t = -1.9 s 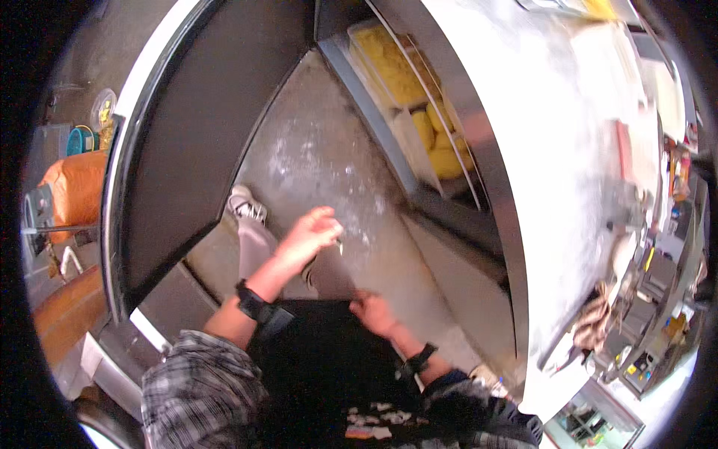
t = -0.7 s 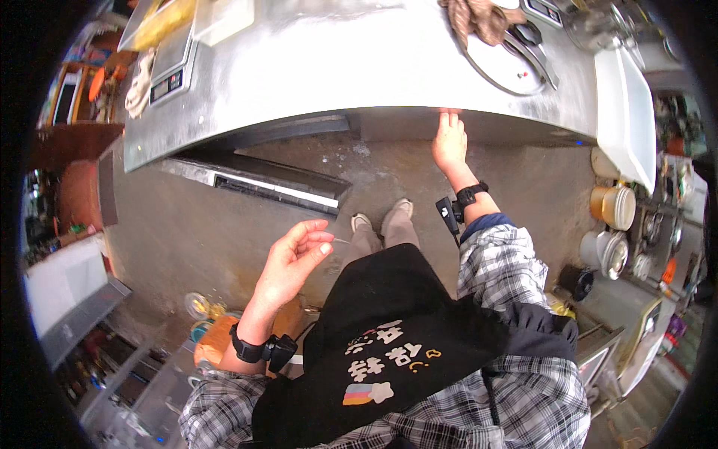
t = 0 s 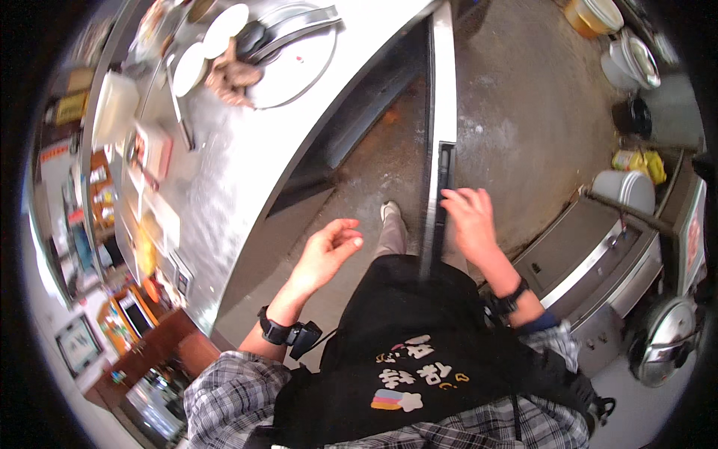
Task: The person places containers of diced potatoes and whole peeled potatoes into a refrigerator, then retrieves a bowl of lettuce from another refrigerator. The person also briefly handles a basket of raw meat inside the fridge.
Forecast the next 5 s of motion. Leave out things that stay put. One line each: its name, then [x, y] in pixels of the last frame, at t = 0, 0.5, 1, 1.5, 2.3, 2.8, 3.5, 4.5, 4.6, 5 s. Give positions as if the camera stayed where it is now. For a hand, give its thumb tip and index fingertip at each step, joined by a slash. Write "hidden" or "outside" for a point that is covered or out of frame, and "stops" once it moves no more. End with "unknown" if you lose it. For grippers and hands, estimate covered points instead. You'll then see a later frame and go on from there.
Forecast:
steel counter-fridge door (right-hinged): [440, 135] [524, 109] [502, 77] [483, 70] [482, 63] [484, 64] stops
white colander of raw meat: hidden [335, 85] [335, 85] [304, 80] [310, 109] [286, 94] stops
left hand: [358, 241]/[357, 225] [364, 175]/[359, 159] [330, 109]/[332, 117] [285, 105]/[294, 97] [320, 141]/[315, 137] [281, 118]/[284, 109] [386, 110]/[395, 101] [393, 111]/[397, 111] stops
right hand: [458, 214]/[448, 198] [491, 167]/[519, 158] [509, 105]/[541, 114] [515, 89]/[551, 111] [515, 63]/[555, 85] [514, 65]/[553, 87] [519, 65]/[558, 89] stops

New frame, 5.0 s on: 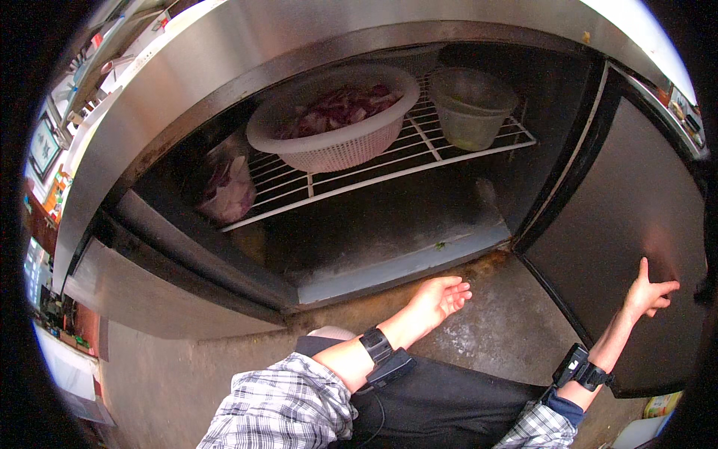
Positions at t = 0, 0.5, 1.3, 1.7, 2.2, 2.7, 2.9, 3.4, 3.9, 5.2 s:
white colander of raw meat: [334, 118] [334, 118] [334, 118] [334, 118] [342, 112] [380, 103] [387, 100] [389, 106] stops
clear plastic tub with green contents: [471, 109] [471, 109] [480, 96] [495, 97] stops
left hand: [457, 278]/[461, 282] [462, 277]/[466, 280] [477, 116]/[480, 114] [409, 122]/[421, 137] [331, 139]/[326, 121] [379, 121]/[382, 115] [391, 116]/[395, 109] [294, 121]/[293, 117] [293, 101]/[289, 95] [298, 88]/[296, 81]

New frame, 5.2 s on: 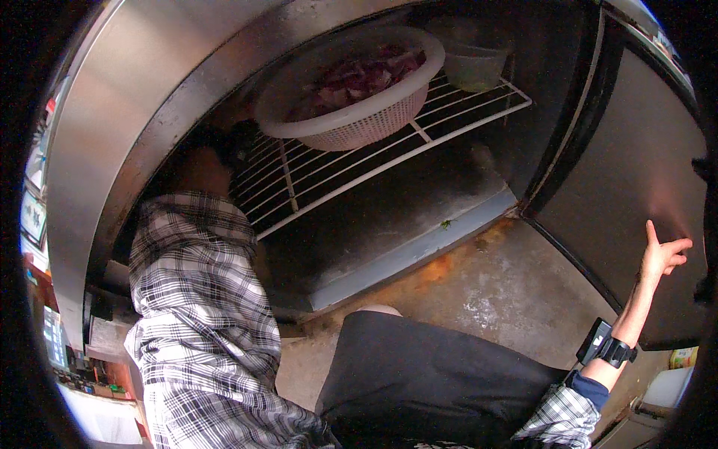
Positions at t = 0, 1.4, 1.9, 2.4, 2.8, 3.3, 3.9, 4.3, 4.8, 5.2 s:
steel counter-fridge door (right-hinged): [628, 185] [624, 187] [613, 203] [602, 201] [606, 198] [654, 173] [654, 173] [641, 206] [639, 245] [596, 314]
left hand: [261, 91]/[257, 84] [258, 82]/[255, 72] [294, 87]/[294, 73] [283, 165]/[275, 137] [431, 283]/[421, 251] [636, 259]/[630, 240] [557, 371]/[552, 346] unknown
right hand: [652, 216]/[691, 241] [644, 210]/[684, 233] [649, 204]/[687, 229] [645, 199]/[682, 230] [648, 209]/[685, 232] [642, 206]/[683, 195] unknown

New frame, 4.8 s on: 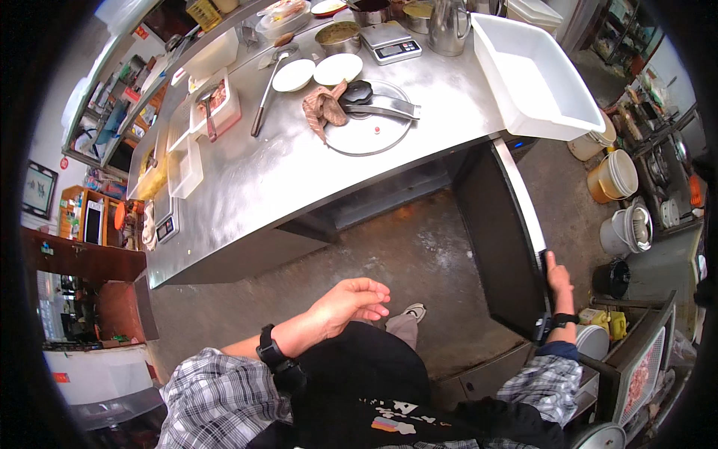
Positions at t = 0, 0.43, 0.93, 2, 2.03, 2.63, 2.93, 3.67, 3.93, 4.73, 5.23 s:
steel counter-fridge door (right-hinged): [505, 236] [446, 249] [338, 217] hidden hidden hidden hidden hidden hidden hidden hidden
left hand: [380, 295]/[387, 293] [337, 299]/[346, 298] [178, 267]/[184, 261] [144, 342]/[147, 343] [142, 341]/[146, 342] [116, 333]/[118, 332] [98, 333]/[101, 334] [92, 231]/[93, 228] [100, 199]/[103, 193] [111, 137]/[114, 135] [135, 93]/[139, 89]
right hand: [549, 252]/[555, 271] [453, 268]/[457, 268] [352, 243]/[353, 242] [164, 277]/[160, 269] [161, 281]/[158, 272] [114, 256]/[117, 255] [104, 252]/[107, 252] [95, 193]/[99, 190] [116, 170]/[120, 168] [120, 114]/[125, 112] [134, 95]/[139, 93]

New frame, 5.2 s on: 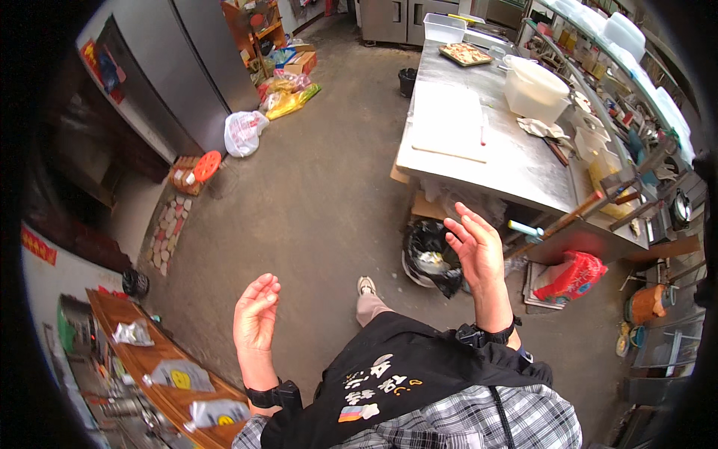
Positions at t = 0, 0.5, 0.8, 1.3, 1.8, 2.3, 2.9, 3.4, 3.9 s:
left hand: [271, 297]/[266, 278] [218, 169]/[219, 158] [230, 118]/[233, 110] [268, 56]/[273, 53] [284, 33]/[283, 33] [319, 8]/[322, 7] outside [391, 2]/[390, 4] [401, 9]/[400, 9]
right hand: [467, 217]/[460, 206] [330, 97]/[331, 99] [326, 68]/[329, 70] [348, 37]/[350, 41] [337, 3]/[338, 6] outside outside outside outside

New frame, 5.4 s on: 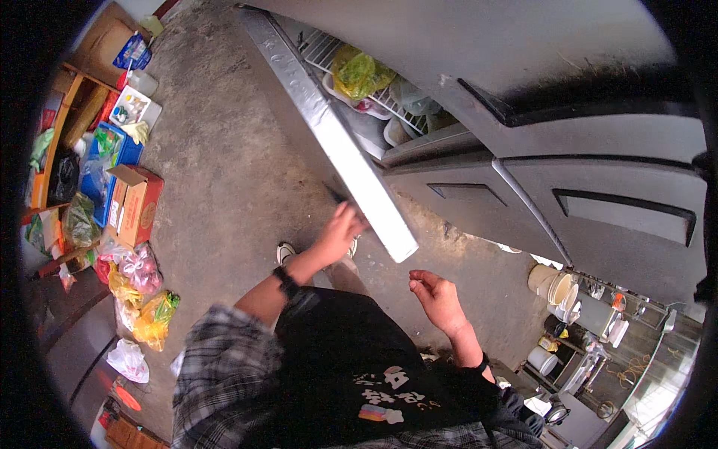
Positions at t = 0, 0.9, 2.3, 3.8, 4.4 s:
grey upright refrigerator door: [320, 135] [211, 187] [198, 146] stops
white bowl of lettuce: [398, 132] [398, 132] [398, 132] [412, 132] [369, 122]
left hand: [359, 226]/[358, 214] [169, 285]/[167, 276] [236, 234]/[224, 225] [291, 197]/[293, 196] [292, 213]/[294, 210]
right hand: [413, 284]/[414, 275] [334, 241]/[337, 235] [371, 218]/[379, 211] [419, 125]/[414, 123] [374, 151]/[374, 153]

